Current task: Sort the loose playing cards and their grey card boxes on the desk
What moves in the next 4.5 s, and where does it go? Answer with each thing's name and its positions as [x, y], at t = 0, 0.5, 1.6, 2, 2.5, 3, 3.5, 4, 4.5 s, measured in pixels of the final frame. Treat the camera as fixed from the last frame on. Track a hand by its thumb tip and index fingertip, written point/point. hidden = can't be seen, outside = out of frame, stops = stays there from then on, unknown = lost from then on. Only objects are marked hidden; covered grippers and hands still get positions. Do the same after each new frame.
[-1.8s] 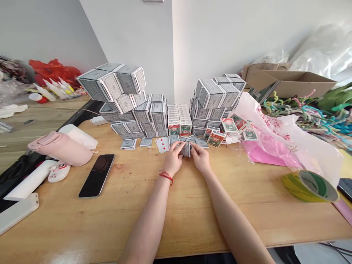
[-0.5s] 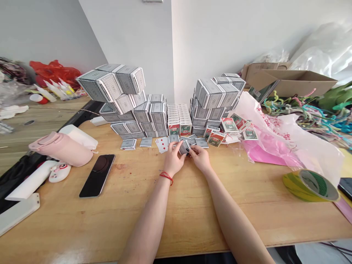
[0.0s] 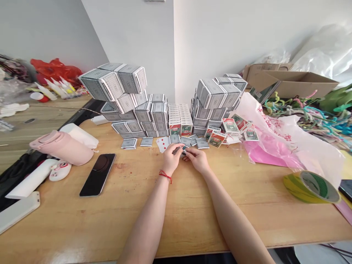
folded grey-backed card square: [184, 152] [183, 154] [188, 155] [188, 154] [184, 160] stops
three of diamonds playing card: [164, 144] [164, 144] [164, 144] [164, 144] [164, 142] [164, 141] [162, 140] [167, 137] [180, 144]
two of diamonds playing card: hidden hidden hidden hidden hidden hidden hidden [172, 141] [183, 145]
left hand: [182, 148]/[184, 146] [181, 146]/[181, 150] [185, 148]/[182, 160] [185, 149]/[182, 161] [171, 148]/[166, 139] [169, 149]/[170, 145] [156, 146]/[156, 145] [159, 145]/[160, 144] [175, 146]/[178, 144]
right hand: [185, 153]/[183, 151] [186, 151]/[188, 153] [192, 146]/[195, 157] [192, 146]/[195, 157] [189, 151]/[189, 150] [189, 152]/[188, 153] [189, 151]/[188, 153] [190, 146]/[188, 151] [199, 142]/[189, 145]

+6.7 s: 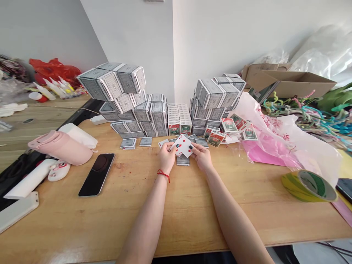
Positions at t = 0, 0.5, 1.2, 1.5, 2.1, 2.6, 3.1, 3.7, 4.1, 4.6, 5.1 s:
three of diamonds playing card: [180, 144] [181, 146] [184, 148] [184, 149] stops
left hand: [177, 146]/[174, 144] [182, 149]/[178, 151] [178, 146]/[177, 147] [178, 147]/[177, 143] [179, 148]/[179, 148] [179, 149]/[178, 142] [178, 149]/[178, 143] [178, 149]/[178, 143] [178, 149]/[179, 144] [179, 149]/[179, 147] [180, 149]/[179, 149]

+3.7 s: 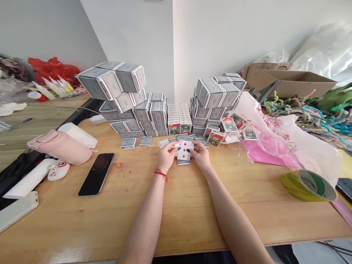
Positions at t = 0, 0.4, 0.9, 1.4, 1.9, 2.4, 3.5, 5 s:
left hand: [178, 149]/[178, 143] [178, 149]/[179, 143] [179, 149]/[179, 146] [180, 149]/[179, 148] [184, 154]/[185, 148] [185, 151]/[184, 147] [186, 152]/[185, 148] [181, 149]/[183, 148]
right hand: [189, 150]/[191, 143] [188, 150]/[192, 144] [188, 150]/[189, 147] [189, 150]/[189, 148] [190, 149]/[191, 149] [189, 149]/[192, 151] [190, 149]/[193, 149] [188, 151]/[189, 149]

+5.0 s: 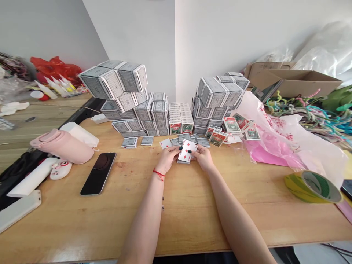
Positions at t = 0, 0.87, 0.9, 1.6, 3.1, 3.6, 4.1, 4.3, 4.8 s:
left hand: [183, 149]/[185, 148] [184, 154]/[184, 152] [184, 154]/[184, 153] [184, 154]/[184, 151] [181, 147]/[179, 157] [184, 148]/[182, 156] [185, 148]/[185, 153] [183, 147]/[183, 143] [183, 147]/[183, 150]

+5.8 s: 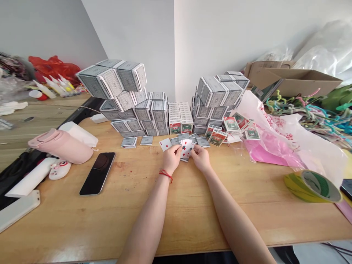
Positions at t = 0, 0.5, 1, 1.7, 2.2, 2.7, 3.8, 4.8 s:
three of diamonds playing card: [186, 148] [188, 147] [188, 147] [188, 146] [184, 145] [184, 146] [185, 147] [179, 151]
left hand: [182, 148]/[181, 155] [185, 149]/[184, 154] [184, 149]/[184, 154] [184, 148]/[185, 154] [181, 147]/[182, 153] [181, 147]/[182, 153] [182, 147]/[181, 154] [187, 148]/[186, 146]
right hand: [190, 150]/[187, 148] [194, 148]/[191, 150] [194, 147]/[192, 142] [194, 145]/[192, 149] [191, 149]/[187, 147] [192, 150]/[188, 144] [192, 148]/[190, 147] [185, 152]/[186, 156]

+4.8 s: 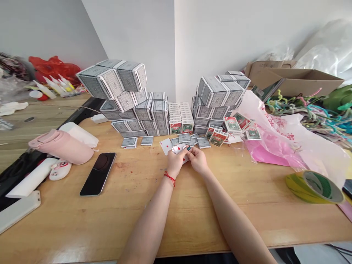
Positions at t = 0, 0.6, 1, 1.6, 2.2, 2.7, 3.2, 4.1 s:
three of diamonds playing card: [180, 152] [181, 156] [185, 149] [190, 146] [192, 147] [192, 147] [190, 147] [184, 155]
left hand: [188, 149]/[187, 146] [182, 145]/[183, 146] [180, 145]/[180, 143] [184, 148]/[185, 140] [191, 152]/[186, 137] [193, 155]/[188, 139] [186, 148]/[185, 138] [179, 146]/[180, 149]
right hand: [186, 152]/[187, 156] [183, 153]/[184, 155] [189, 149]/[190, 150] [193, 146]/[195, 142] [195, 147]/[194, 142] [195, 147]/[194, 142] [193, 148]/[192, 142] [189, 148]/[191, 151]

